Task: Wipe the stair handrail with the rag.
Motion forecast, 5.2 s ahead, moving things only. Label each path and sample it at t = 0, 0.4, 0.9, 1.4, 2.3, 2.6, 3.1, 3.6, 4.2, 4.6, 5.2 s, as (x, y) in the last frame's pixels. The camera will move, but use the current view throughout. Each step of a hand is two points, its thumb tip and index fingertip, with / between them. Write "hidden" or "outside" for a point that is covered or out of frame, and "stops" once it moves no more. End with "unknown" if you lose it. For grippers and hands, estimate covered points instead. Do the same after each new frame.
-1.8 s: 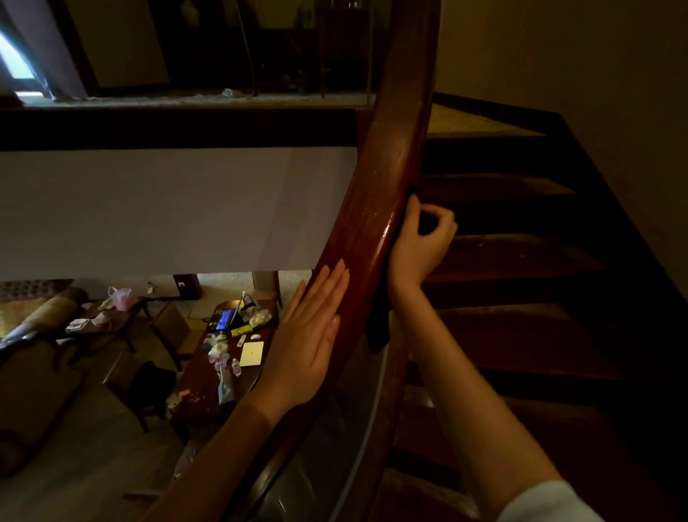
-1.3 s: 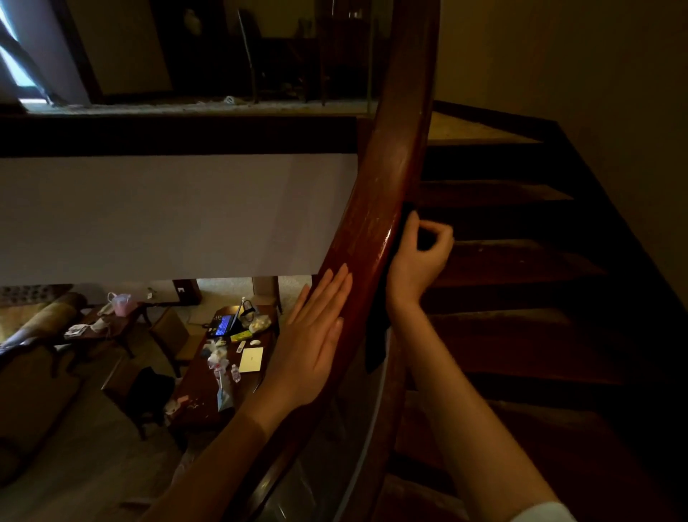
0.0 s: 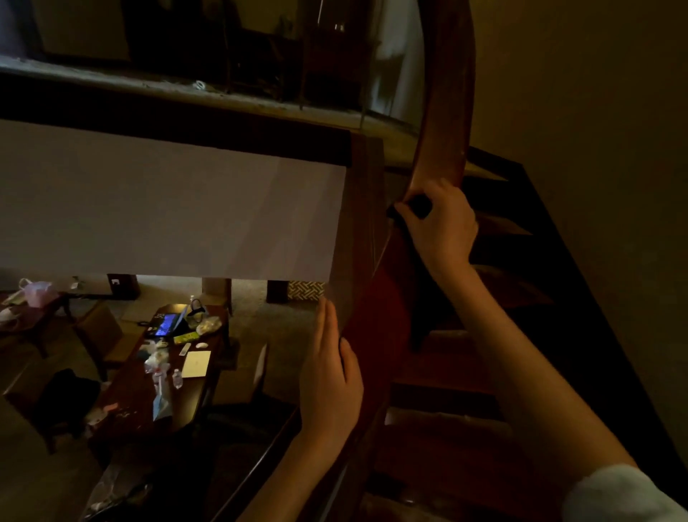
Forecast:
black rag: (421, 242) (399, 307) (365, 294) (378, 288) (433, 311) (440, 320) (448, 316) (444, 303) (455, 260) (456, 239) (454, 263)
left hand: (347, 336)/(329, 295) (348, 330)/(344, 300) (370, 310)/(378, 332) (369, 321)/(371, 329) (400, 291)/(395, 256) (436, 282)/(433, 252) (443, 254)/(434, 222) (436, 258)/(430, 222) (439, 260)/(435, 223) (436, 253)/(436, 222) (436, 243)/(436, 211)
right hand: (400, 200)/(408, 200) (371, 268)/(376, 262) (352, 292)/(348, 282) (364, 261)/(365, 261) (428, 293)/(460, 274) (446, 285)/(447, 280) (442, 266)/(445, 265) (440, 257)/(445, 255) (456, 222)/(460, 217) (461, 191)/(464, 186) (448, 228)/(455, 219)

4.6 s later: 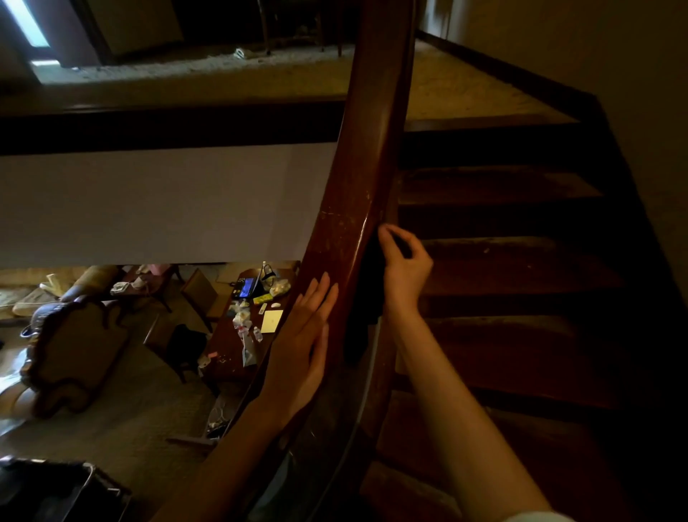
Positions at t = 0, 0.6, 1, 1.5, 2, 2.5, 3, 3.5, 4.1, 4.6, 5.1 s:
black rag: (370, 291) (362, 321) (386, 214) (388, 214) (359, 283) (376, 278) (350, 283) (281, 309) (260, 306) (293, 247) (324, 196)
left hand: (326, 321)/(333, 282) (329, 308)/(335, 268) (329, 305)/(338, 268) (326, 311)/(336, 269) (317, 313)/(326, 263) (304, 302)/(285, 266) (270, 312)/(250, 277) (254, 283)/(256, 266) (276, 288)/(272, 275) (307, 223)/(302, 219) (327, 175)/(331, 172)
right hand: (380, 232)/(382, 227) (364, 277)/(367, 269) (398, 158)/(399, 156) (401, 147)/(401, 147) (355, 223)/(359, 215) (344, 198)/(338, 184) (329, 225)/(324, 211) (263, 264)/(277, 254) (321, 231)/(350, 213) (339, 240)/(354, 214) (331, 239)/(343, 200)

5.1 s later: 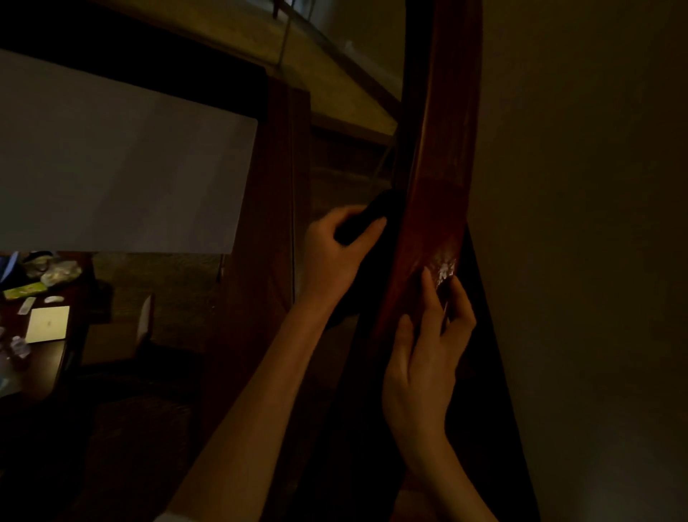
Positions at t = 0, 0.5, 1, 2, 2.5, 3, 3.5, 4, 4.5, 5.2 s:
black rag: (368, 245) (389, 191) (426, 201) (484, 312) (464, 287) (447, 179) (454, 129) (474, 105) (462, 176) (452, 76)
left hand: (381, 222)/(378, 215) (392, 185)/(402, 160) (425, 200)/(454, 180) (483, 253)/(470, 202) (451, 240)/(446, 187) (444, 242)/(444, 187) (445, 242)/(436, 191) (447, 240)/(431, 190) (457, 244)/(401, 197) (452, 241)/(400, 203)
right hand: (400, 315)/(425, 269) (400, 316)/(426, 269) (423, 324)/(462, 285) (483, 273)/(499, 264) (448, 239)/(453, 233) (453, 135)/(451, 133) (472, 83)/(462, 86) (499, 58)/(488, 64) (448, 168)/(448, 152) (460, 40)/(456, 31)

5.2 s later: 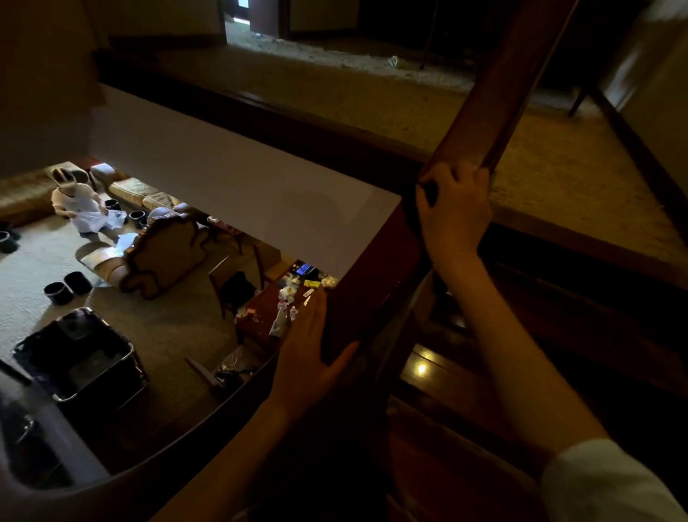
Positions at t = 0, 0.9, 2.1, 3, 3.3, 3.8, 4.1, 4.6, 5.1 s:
black rag: (424, 210) (320, 277) (341, 272) (345, 259) (411, 205) (366, 241) (414, 181) (370, 226) (349, 262)
left hand: (358, 336)/(324, 287) (296, 289)/(303, 271) (360, 265)/(364, 257) (359, 239)/(373, 246) (418, 184)/(421, 182) (384, 227)/(379, 234) (427, 156)/(422, 160) (378, 212)/(388, 199) (359, 254)/(364, 244)
right hand: (425, 185)/(432, 177) (334, 234)/(340, 227) (385, 245)/(406, 225) (383, 244)/(401, 227) (384, 249)/(403, 226) (382, 248)/(400, 227) (379, 245)/(399, 227) (380, 247)/(401, 226) (395, 247)/(408, 228)

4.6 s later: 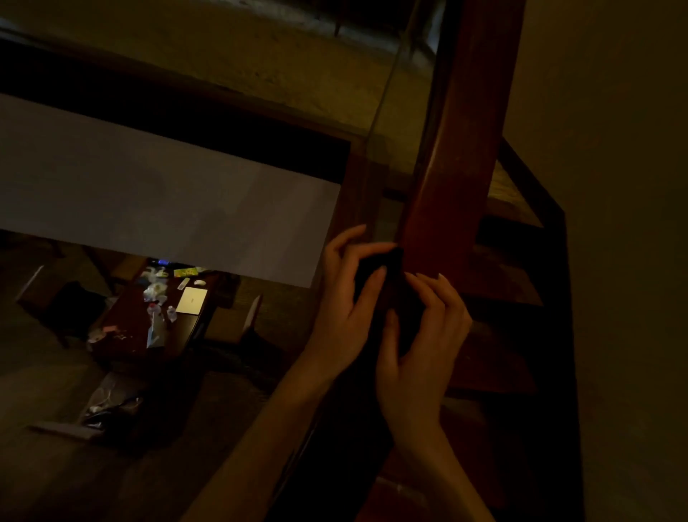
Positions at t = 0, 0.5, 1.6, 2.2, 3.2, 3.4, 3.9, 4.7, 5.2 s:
black rag: (376, 285) (364, 345) (445, 422) (479, 293) (493, 162) (454, 179) (495, 180) (499, 192) (494, 197)
left hand: (384, 265)/(392, 243) (371, 328)/(380, 316) (456, 399)/(462, 383) (469, 246)/(458, 189) (463, 234)/(434, 184) (460, 236)/(413, 189) (480, 260)/(415, 206) (479, 256)/(417, 200) (513, 105)/(499, 61)
right hand: (393, 309)/(412, 275) (421, 310)/(430, 281) (473, 369)/(458, 352) (486, 262)/(501, 246) (479, 144)/(489, 129) (443, 170)/(448, 160) (467, 142)/(470, 129) (465, 167)/(469, 143) (485, 179)/(498, 170)

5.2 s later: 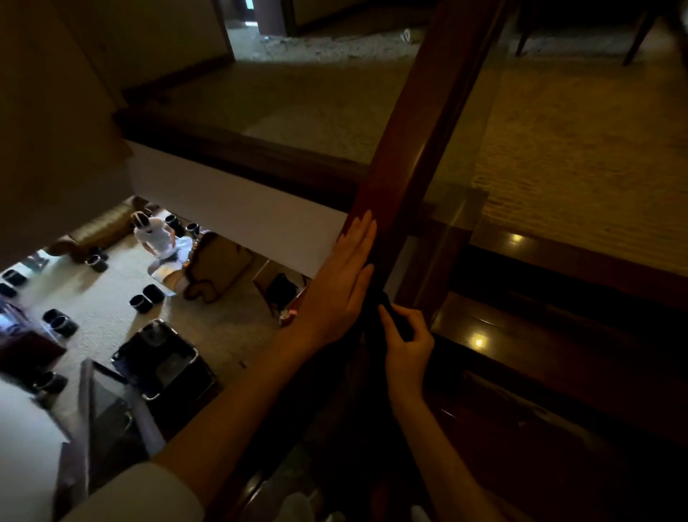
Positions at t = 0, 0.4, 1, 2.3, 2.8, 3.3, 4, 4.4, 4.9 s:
black rag: (381, 328) (408, 268) (430, 194) (354, 221) (334, 308) (261, 277) (329, 264) (326, 256) (359, 186)
left hand: (371, 260)/(370, 221) (375, 259)/(371, 216) (373, 260)/(371, 217) (345, 259)/(317, 222) (291, 277)/(280, 251) (257, 262)/(244, 241) (338, 252)/(340, 252) (339, 248)/(336, 241) (366, 167)/(368, 168)
right hand: (383, 308)/(387, 304) (419, 213)/(430, 215) (450, 143)/(454, 147) (339, 220)/(331, 210) (308, 307)/(306, 301) (272, 247)/(269, 234) (363, 238)/(397, 207) (361, 236)/(389, 206) (358, 238)/(387, 207)

